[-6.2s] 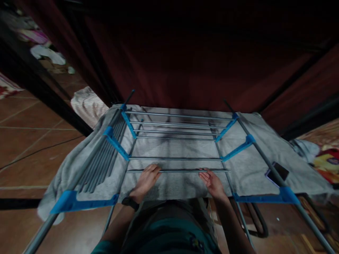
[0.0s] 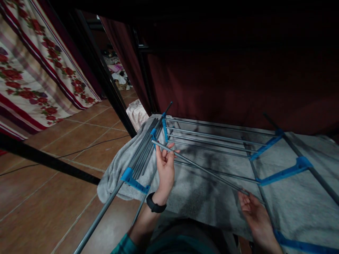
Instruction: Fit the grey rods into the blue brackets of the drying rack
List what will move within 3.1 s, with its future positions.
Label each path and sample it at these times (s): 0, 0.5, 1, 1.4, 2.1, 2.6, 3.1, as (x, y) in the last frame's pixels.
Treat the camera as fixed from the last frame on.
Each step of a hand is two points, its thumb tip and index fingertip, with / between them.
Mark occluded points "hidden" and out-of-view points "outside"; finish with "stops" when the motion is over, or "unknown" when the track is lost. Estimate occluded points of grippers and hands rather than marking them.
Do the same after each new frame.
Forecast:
grey metal rod: (197, 166) (178, 153) (227, 147) (199, 169) (221, 166) (238, 160) (243, 158)
left hand: (172, 151)/(158, 141) (186, 156)/(179, 146) (204, 159)/(211, 150) (188, 172)/(197, 168) (189, 170)/(189, 164) (192, 173)/(187, 170) (198, 178)/(196, 175)
right hand: (247, 196)/(249, 193) (224, 191)/(224, 187) (217, 187)/(215, 184) (230, 187)/(230, 180) (278, 159)/(276, 159) (297, 143)/(297, 143) (255, 148)/(255, 147)

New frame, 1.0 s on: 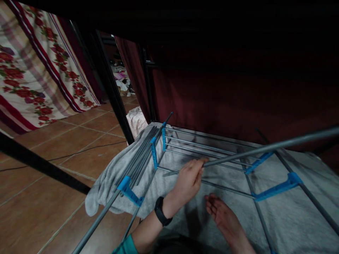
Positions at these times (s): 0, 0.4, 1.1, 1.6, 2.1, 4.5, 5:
grey metal rod: (225, 159) (196, 180) (215, 177) (232, 172) (237, 170) (201, 175) (203, 175)
left hand: (202, 170)/(210, 161) (186, 183)/(195, 179) (186, 181)/(187, 174) (190, 184)/(184, 181) (195, 189)/(193, 187) unknown
right hand: (214, 201)/(212, 197) (227, 200)/(227, 193) (272, 173)/(270, 173) (288, 158)/(288, 159) (251, 162)/(250, 160) (271, 170)/(266, 170) (266, 170)/(264, 170)

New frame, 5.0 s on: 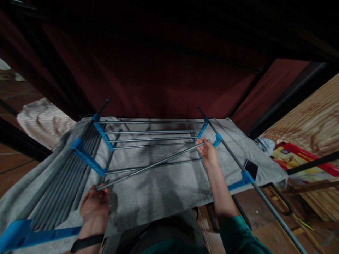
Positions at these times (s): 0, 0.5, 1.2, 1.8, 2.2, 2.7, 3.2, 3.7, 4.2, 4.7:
grey metal rod: (160, 162) (161, 162) (173, 157) (184, 152) (188, 146) (182, 143) (162, 122) (145, 164) (158, 169) (152, 172)
right hand: (204, 140)/(203, 140) (202, 140)/(202, 140) (201, 138)/(200, 138) (193, 140)/(193, 139) (184, 145)/(184, 143) (168, 163)/(168, 159) (170, 166)/(169, 160) (179, 174)/(178, 172) (195, 171)/(192, 168) (203, 165)/(207, 161)

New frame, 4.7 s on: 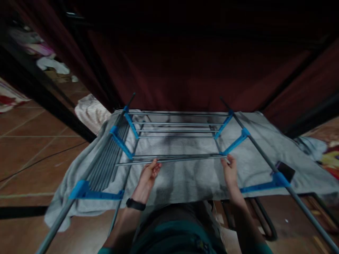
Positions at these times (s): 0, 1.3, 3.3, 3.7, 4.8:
grey metal rod: (171, 160) (174, 162) (178, 168) (177, 167) (165, 151)
left hand: (157, 161)/(157, 161) (151, 166)/(152, 164) (132, 162)/(137, 165) (131, 160)/(135, 165) (147, 145)/(151, 143)

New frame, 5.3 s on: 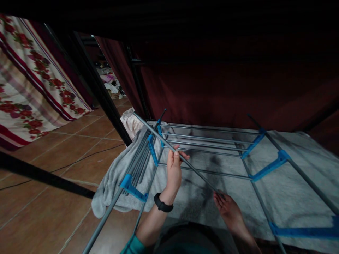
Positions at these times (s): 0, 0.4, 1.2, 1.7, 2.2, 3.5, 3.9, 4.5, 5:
grey metal rod: (176, 152) (173, 143) (212, 106) (218, 161) (206, 179) (209, 184) (206, 185) (197, 178) (199, 179)
left hand: (177, 150)/(179, 147) (188, 158)/(187, 154) (199, 171)/(198, 167) (182, 175)/(186, 172) (179, 180)/(184, 178) (182, 183)/(185, 182) (180, 183)/(184, 180) (173, 180)/(175, 175) (173, 179)/(173, 175)
right hand: (222, 195)/(222, 194) (210, 194)/(209, 195) (206, 191)/(203, 190) (230, 174)/(230, 169) (239, 182)/(238, 179) (242, 188)/(241, 192) (240, 190)/(240, 191) (245, 188)/(247, 188) (249, 186)/(249, 188)

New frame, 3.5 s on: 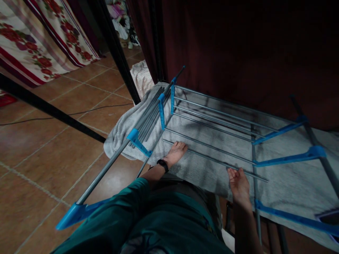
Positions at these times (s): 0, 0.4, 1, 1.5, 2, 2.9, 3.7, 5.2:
grey metal rod: (209, 157) (206, 157) (199, 150) (201, 151) (199, 151) (201, 148) (206, 152) (205, 153)
left hand: (184, 150)/(186, 150) (182, 150)/(186, 148) (175, 146)/(178, 142) (175, 145)/(176, 142) (173, 143)/(172, 139) (172, 139)/(168, 135) (169, 136)/(164, 135) (170, 135)/(167, 137)
right hand: (240, 168)/(238, 171) (238, 169)/(238, 170) (244, 169)/(245, 170) (248, 168)/(247, 170) (250, 169)/(249, 169) (253, 170)/(253, 170) (256, 171)/(256, 174) (249, 172)/(252, 177)

